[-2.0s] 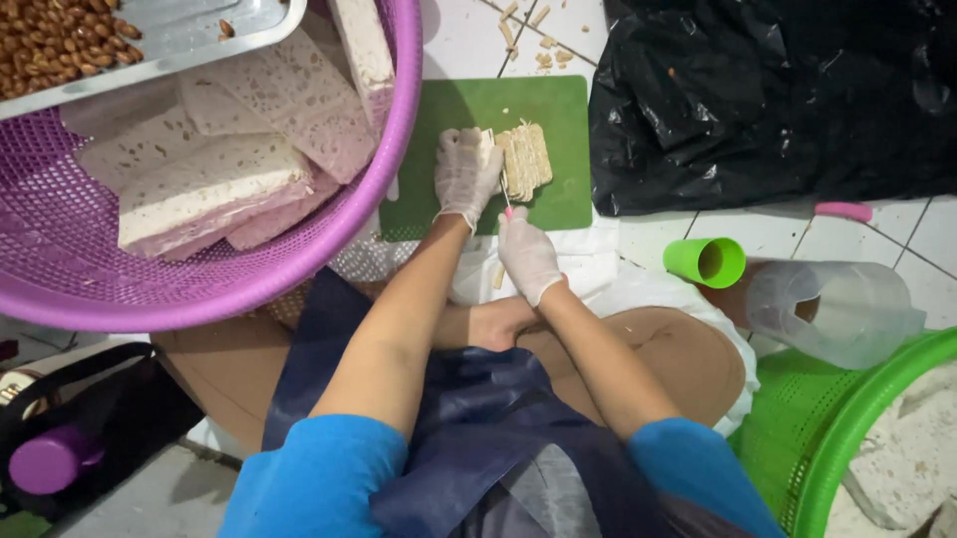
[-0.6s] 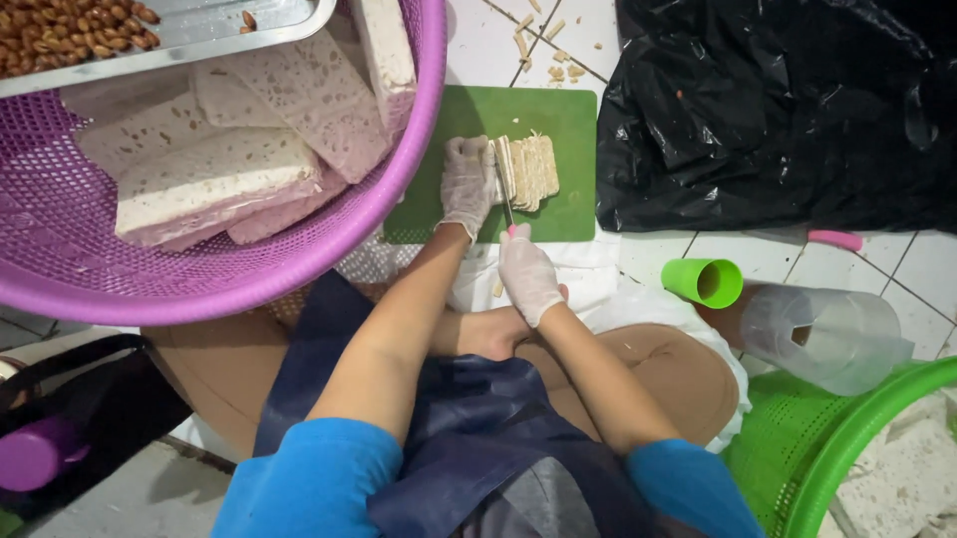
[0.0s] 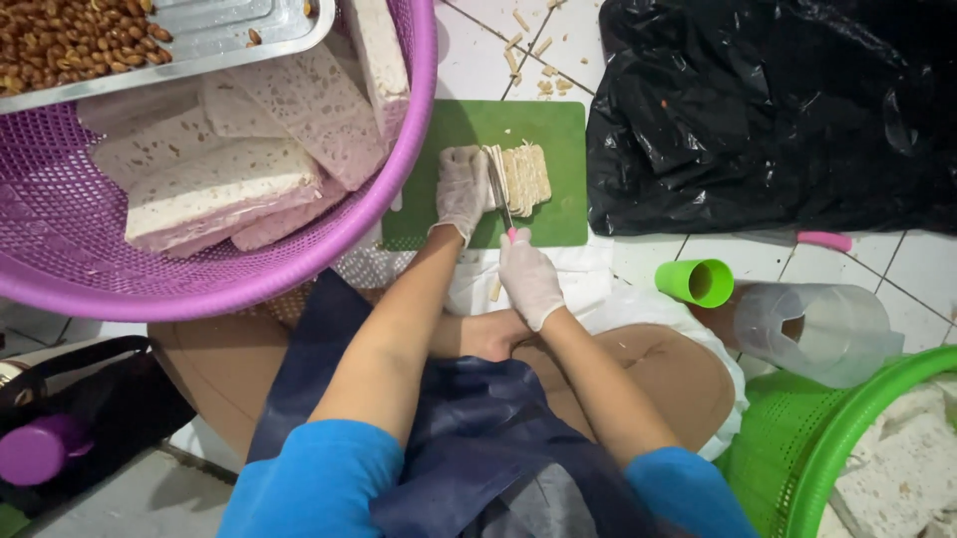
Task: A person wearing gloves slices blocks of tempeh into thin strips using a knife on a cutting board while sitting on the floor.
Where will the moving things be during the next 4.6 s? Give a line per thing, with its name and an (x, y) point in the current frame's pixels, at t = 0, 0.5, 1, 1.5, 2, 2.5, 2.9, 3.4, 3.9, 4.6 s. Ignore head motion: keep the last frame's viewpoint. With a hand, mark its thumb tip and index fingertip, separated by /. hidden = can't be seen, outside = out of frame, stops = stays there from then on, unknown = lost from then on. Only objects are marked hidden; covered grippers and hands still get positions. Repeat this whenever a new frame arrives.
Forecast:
left hand: (487, 167)/(477, 153) (480, 175)/(483, 156) (475, 161)/(475, 149) (486, 177)/(484, 166) (472, 155)/(469, 154) (478, 165)/(474, 161) (489, 159)/(469, 152) (472, 161)/(467, 158) (486, 163)/(470, 157) (471, 164)/(469, 162)
right hand: (503, 237)/(517, 243) (494, 232)/(506, 233) (496, 238)/(514, 241) (493, 233)/(506, 234) (492, 237)/(507, 242) (492, 225)/(504, 231) (490, 225)/(503, 232) (490, 237)/(508, 243) (490, 224)/(503, 231) (485, 231)/(495, 236)

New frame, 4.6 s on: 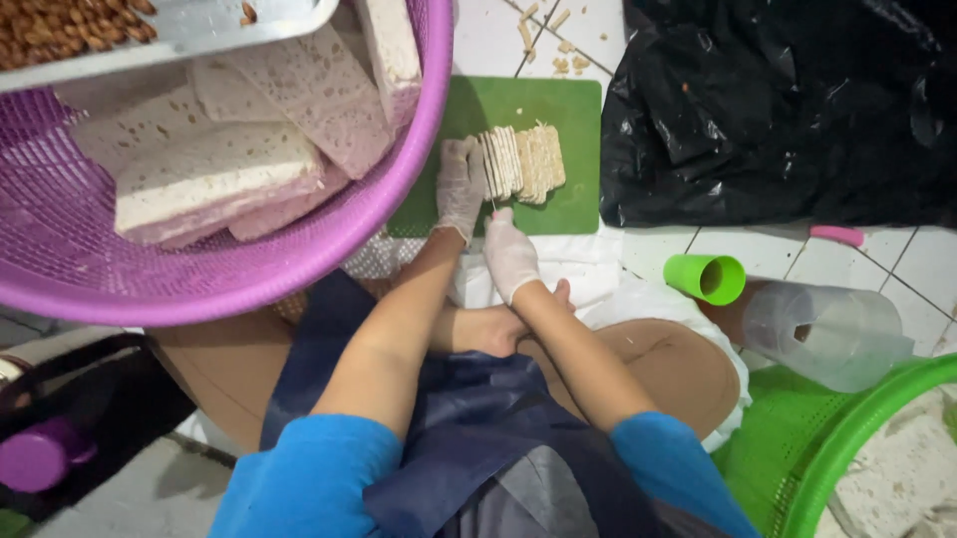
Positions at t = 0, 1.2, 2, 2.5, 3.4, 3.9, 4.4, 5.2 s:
knife with pink handle: (493, 199) (489, 199) (491, 195) (489, 196) (487, 195) (482, 200) (485, 200) (552, 184)
left hand: (476, 152)/(474, 149) (474, 155)/(470, 160) (470, 155)/(463, 159) (482, 159)/(466, 155) (468, 156)/(465, 164) (469, 156)/(464, 160) (487, 158)/(463, 160) (514, 175)/(472, 149)
right hand: (489, 224)/(500, 228) (486, 219)/(498, 222) (489, 218)/(502, 225) (486, 218)/(501, 225) (483, 217)/(498, 219) (477, 223)/(491, 227) (478, 217)/(494, 218) (552, 218)/(559, 224)

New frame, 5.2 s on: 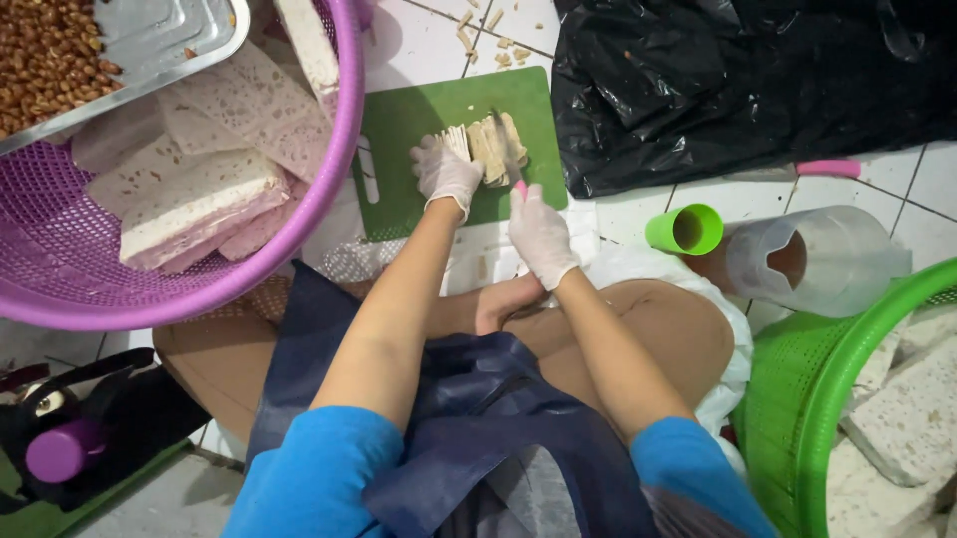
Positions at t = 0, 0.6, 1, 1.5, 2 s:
knife with pink handle: (510, 161) (545, 144) (550, 134) (559, 130) (546, 162)
white tempeh block: (446, 152) (385, 154) (420, 166) stops
left hand: (477, 162)/(434, 145) (402, 172)/(367, 134) (451, 191)/(436, 156) (506, 161)/(501, 148) (527, 142)/(475, 152)
right hand: (515, 194)/(526, 200) (539, 169)/(550, 179) (544, 160)/(553, 172) (553, 156)/(561, 169) (546, 186)/(559, 189)

